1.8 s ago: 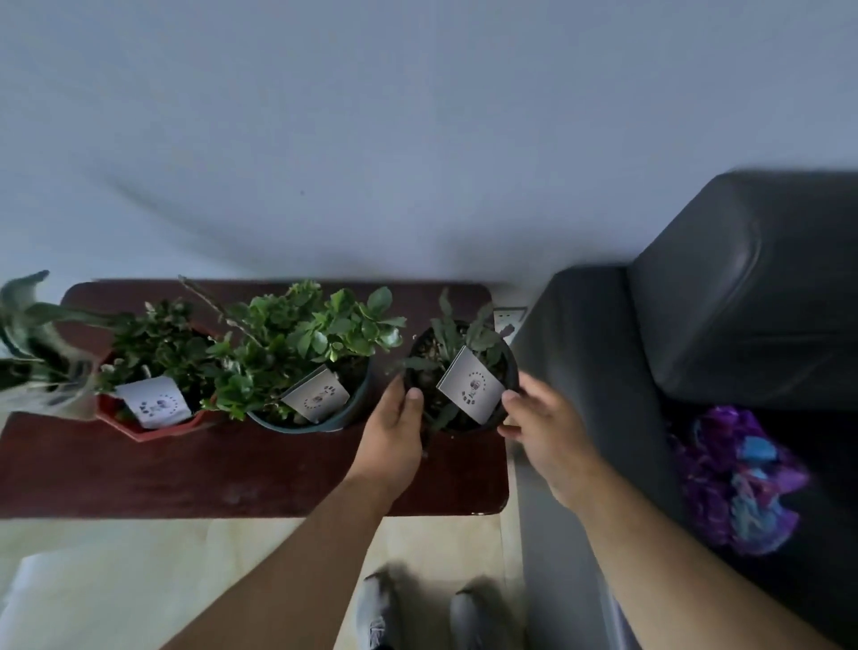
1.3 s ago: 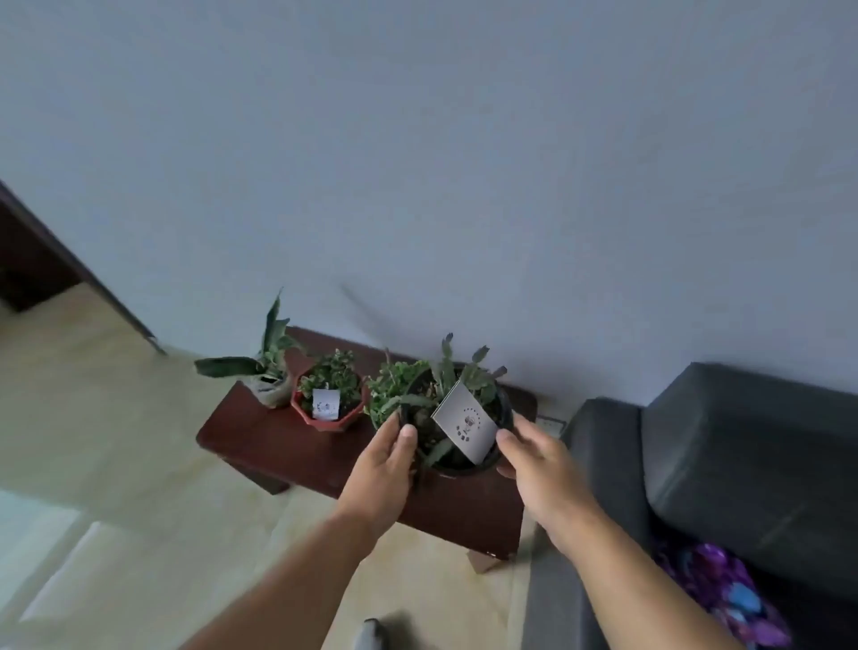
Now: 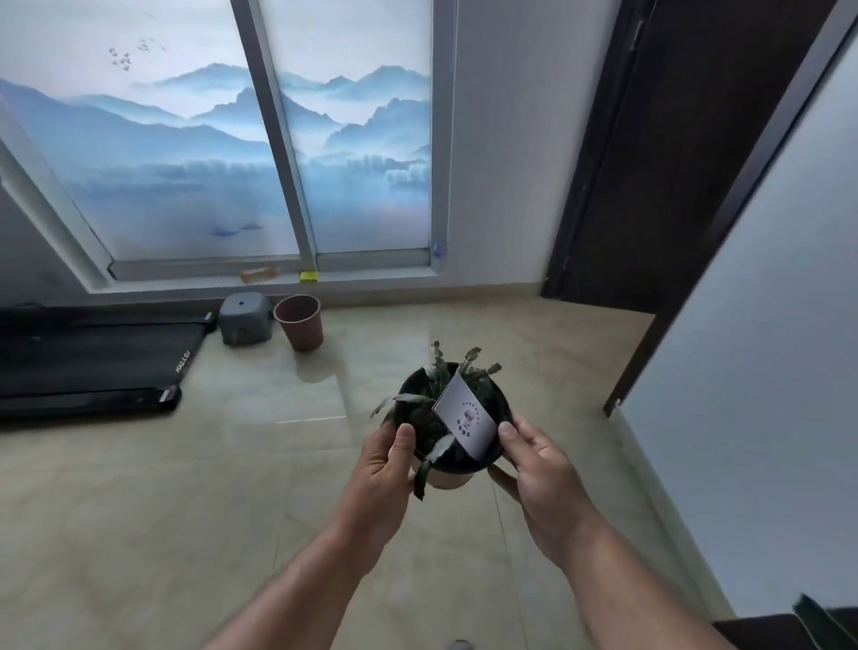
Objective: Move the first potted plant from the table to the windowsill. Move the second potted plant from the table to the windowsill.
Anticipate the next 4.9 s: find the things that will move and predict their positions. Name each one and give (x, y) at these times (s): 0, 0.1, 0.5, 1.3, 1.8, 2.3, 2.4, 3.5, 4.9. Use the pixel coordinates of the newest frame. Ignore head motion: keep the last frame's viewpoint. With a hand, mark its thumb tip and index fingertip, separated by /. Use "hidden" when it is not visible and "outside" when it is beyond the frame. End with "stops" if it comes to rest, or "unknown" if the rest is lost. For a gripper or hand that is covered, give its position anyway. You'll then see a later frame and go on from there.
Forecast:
small cactus in black-rimmed pot: (452, 418) (442, 380) (400, 277) (351, 195) (338, 174) (329, 182) (330, 184) (330, 255) hidden
left hand: (409, 423)/(432, 408) (405, 395)/(425, 380) (372, 284)/(384, 276) (335, 199)/(342, 193) (326, 177)/(330, 174) (319, 185)/(322, 186) (320, 187)/(321, 190) (324, 261)/(325, 260) (341, 130)/(340, 133)
right hand: (498, 421)/(480, 403) (486, 390)/(470, 375) (432, 277)/(418, 268) (372, 194)/(363, 190) (355, 172)/(347, 168) (343, 181)/(336, 178) (343, 182)/(336, 180) (341, 255)/(333, 251) (362, 129)/(368, 138)

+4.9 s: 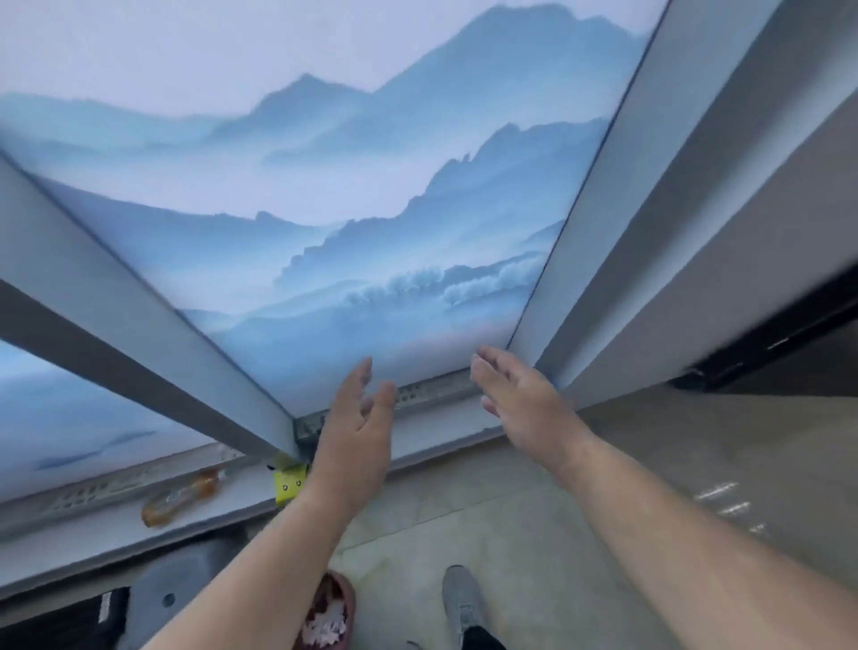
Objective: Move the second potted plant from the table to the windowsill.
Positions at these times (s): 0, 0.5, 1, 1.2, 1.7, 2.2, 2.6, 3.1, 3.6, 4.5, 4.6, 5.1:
left hand: (390, 379)/(368, 351) outside unknown
right hand: (470, 357)/(472, 344) outside unknown

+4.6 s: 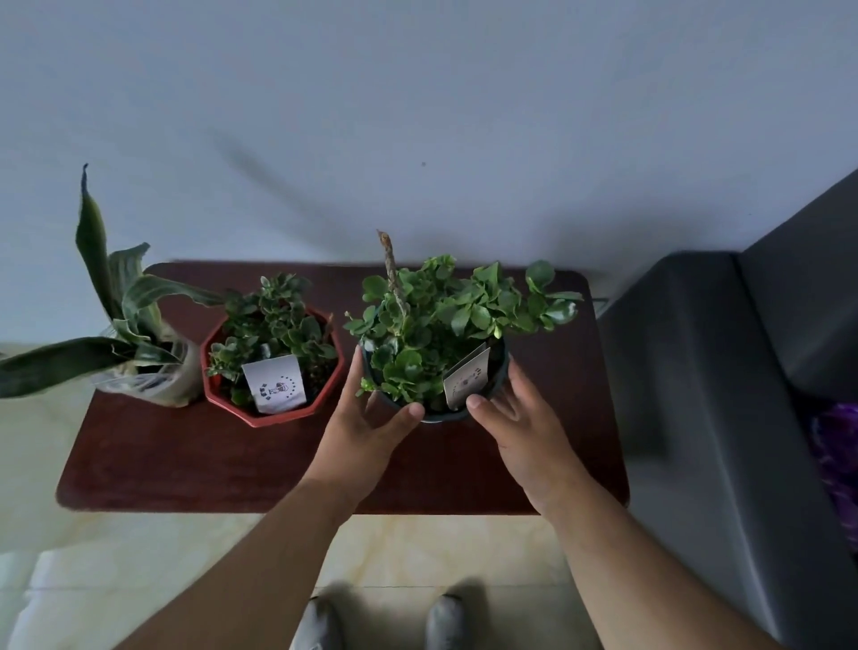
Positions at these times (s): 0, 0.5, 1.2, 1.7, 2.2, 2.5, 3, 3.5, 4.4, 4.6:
leafy plant in teal pot: (433, 351) (468, 314) hidden hidden hidden hidden hidden hidden hidden hidden
left hand: (419, 413)/(374, 343) (432, 418)/(368, 307) unknown
right hand: (466, 403)/(485, 347) (526, 394)/(552, 303) unknown

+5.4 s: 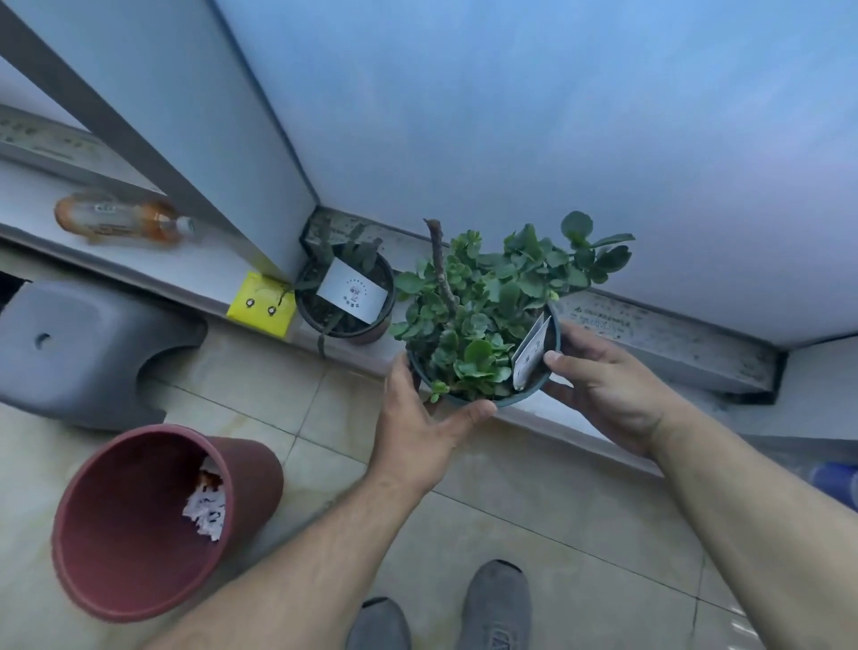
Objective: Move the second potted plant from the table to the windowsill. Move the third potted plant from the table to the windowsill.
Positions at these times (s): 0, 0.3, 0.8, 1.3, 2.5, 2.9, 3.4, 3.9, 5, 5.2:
left hand: (500, 403)/(442, 346) (495, 395)/(435, 342) (488, 396)/(432, 349) (445, 439)/(376, 309) unknown
right hand: (546, 360)/(527, 327) (531, 354)/(513, 322) (529, 357)/(512, 324) (753, 370)/(718, 310) unknown

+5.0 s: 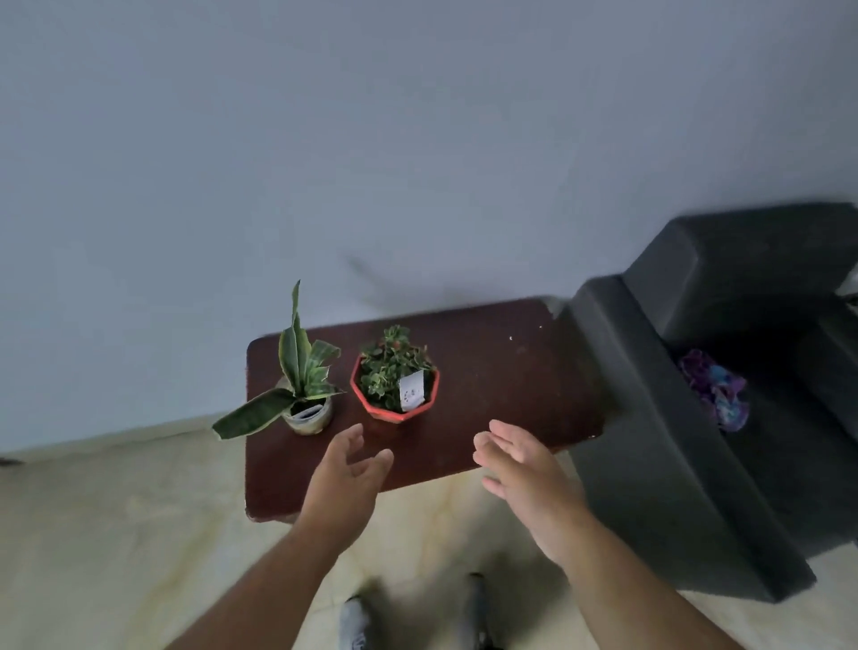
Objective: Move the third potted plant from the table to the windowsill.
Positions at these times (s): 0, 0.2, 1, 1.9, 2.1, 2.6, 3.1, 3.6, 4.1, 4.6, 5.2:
plant in red octagonal pot: (395, 379) (395, 379) (397, 381) (337, 355) (173, 414) hidden hidden hidden hidden hidden hidden
left hand: (388, 451)/(361, 420) (389, 429)/(360, 411) (381, 405)/(368, 398) (293, 420)/(278, 410) (98, 537)/(73, 518) unknown
right hand: (480, 437)/(489, 420) (461, 416)/(468, 404) (427, 393)/(422, 370) (402, 366)/(377, 325) (263, 418)/(222, 376) unknown

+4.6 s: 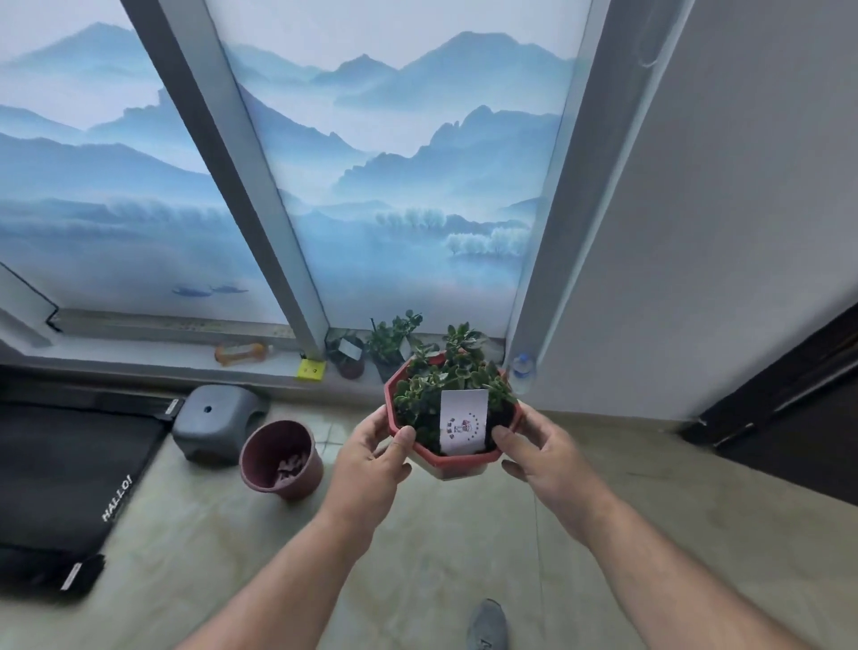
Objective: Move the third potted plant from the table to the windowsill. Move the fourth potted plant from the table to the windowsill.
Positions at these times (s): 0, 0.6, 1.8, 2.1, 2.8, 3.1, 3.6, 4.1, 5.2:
plant in red octagonal pot: (452, 407) (451, 313) (440, 359) (442, 360) (442, 335) (442, 335) hidden hidden hidden
left hand: (412, 427)/(407, 401) (430, 329)/(419, 318) (434, 378)/(425, 372) (436, 379)/(427, 373) (426, 319)/(416, 313) (429, 250)/(417, 242) (525, 260)/(530, 237) outside unknown
right hand: (493, 424)/(490, 397) (476, 331)/(475, 317) (463, 364)/(458, 355) (466, 364)/(460, 356) (468, 305)/(473, 302) (475, 239)/(483, 236) (564, 280)/(591, 274) unknown

